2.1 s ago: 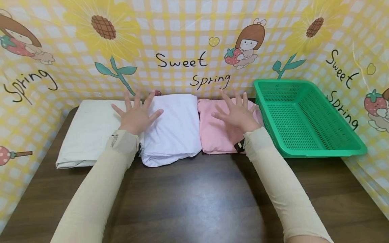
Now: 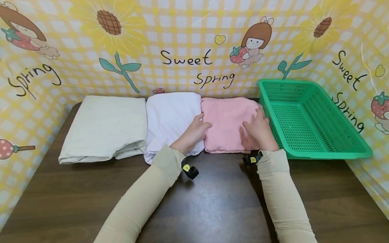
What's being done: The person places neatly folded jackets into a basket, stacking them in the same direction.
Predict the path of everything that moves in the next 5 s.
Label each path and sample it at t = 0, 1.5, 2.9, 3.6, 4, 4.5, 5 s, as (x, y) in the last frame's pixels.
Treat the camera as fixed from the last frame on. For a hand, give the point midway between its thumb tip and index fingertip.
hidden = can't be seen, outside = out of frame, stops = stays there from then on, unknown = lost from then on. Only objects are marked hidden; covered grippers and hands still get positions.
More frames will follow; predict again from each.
folded pink jacket: (231, 125) (231, 126) (229, 126) (230, 123) (232, 117) (240, 114) (253, 109)
left hand: (201, 118) (204, 120) (210, 123) (212, 119) (213, 114) (220, 110) (234, 107)
right hand: (244, 114) (242, 118) (231, 119) (234, 111) (238, 106) (246, 101) (262, 96)

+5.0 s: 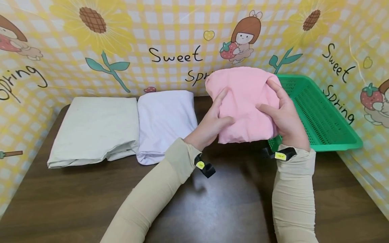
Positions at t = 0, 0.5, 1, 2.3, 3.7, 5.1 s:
folded pink jacket: (244, 105) (264, 103) (281, 101) (298, 111) (300, 120) (300, 120)
left hand: (225, 103) (242, 102) (260, 100) (269, 118) (253, 125) (171, 109)
right hand: (253, 92) (274, 89) (292, 88) (304, 95) (293, 97) (221, 103)

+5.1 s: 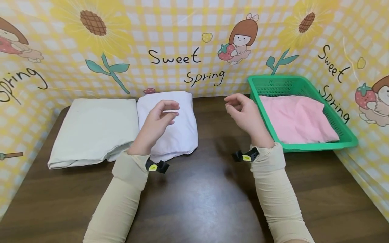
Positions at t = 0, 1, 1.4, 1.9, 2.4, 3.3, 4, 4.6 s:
folded lavender-white jacket: (168, 126) (168, 126) (168, 126) (170, 126) (176, 127) (179, 130) (181, 129) (184, 126)
left hand: (171, 110) (152, 114) (150, 115) (148, 115) (153, 119) (161, 118) (163, 119) (165, 117)
right hand: (219, 103) (192, 115) (188, 118) (188, 117) (186, 118) (187, 120) (188, 122) (192, 119)

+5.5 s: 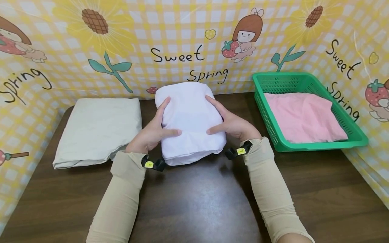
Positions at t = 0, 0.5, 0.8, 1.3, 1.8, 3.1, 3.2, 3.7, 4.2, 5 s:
folded lavender-white jacket: (190, 122) (195, 116) (199, 112) (207, 109) (216, 100) (253, 90) (259, 91) (277, 90) (289, 92) (299, 100)
left hand: (169, 114) (172, 111) (172, 109) (180, 106) (189, 98) (226, 90) (231, 92) (248, 92) (259, 93) (270, 101)
right hand: (200, 114) (207, 109) (212, 106) (221, 103) (232, 97) (270, 88) (276, 88) (293, 86) (305, 87) (314, 93)

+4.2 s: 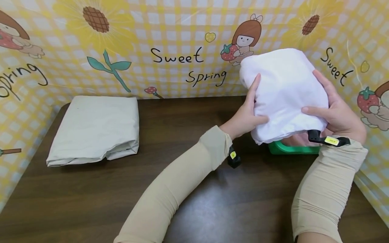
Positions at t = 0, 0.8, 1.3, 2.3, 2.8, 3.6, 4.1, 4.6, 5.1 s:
folded lavender-white jacket: (286, 96) (294, 104) (300, 104) (299, 120) stops
left hand: (257, 96) (267, 104) (272, 110) (266, 128) (247, 122) (213, 123) (184, 117) (149, 106) (109, 98)
right hand: (301, 92) (309, 97) (315, 98) (302, 102) (283, 96) (230, 103) (214, 108) (197, 110) (178, 113)

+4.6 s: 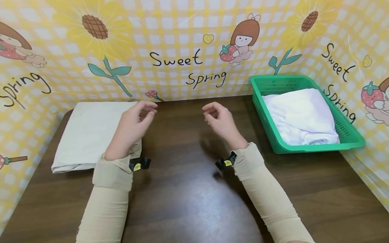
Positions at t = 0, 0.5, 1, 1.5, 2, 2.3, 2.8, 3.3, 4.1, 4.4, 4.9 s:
folded pale beige jacket: (100, 135) (100, 135) (100, 135) (100, 135) (100, 135) (101, 134) (116, 133) (126, 134) (133, 135) (139, 135) (155, 133)
left hand: (150, 109) (110, 103) (84, 110) (71, 120) (64, 128) (67, 129) (83, 126) (93, 129) (96, 128) (108, 128) (125, 129)
right hand: (198, 112) (178, 116) (162, 122) (147, 127) (136, 129) (135, 129) (145, 127) (153, 125) (158, 129) (163, 129) (173, 127)

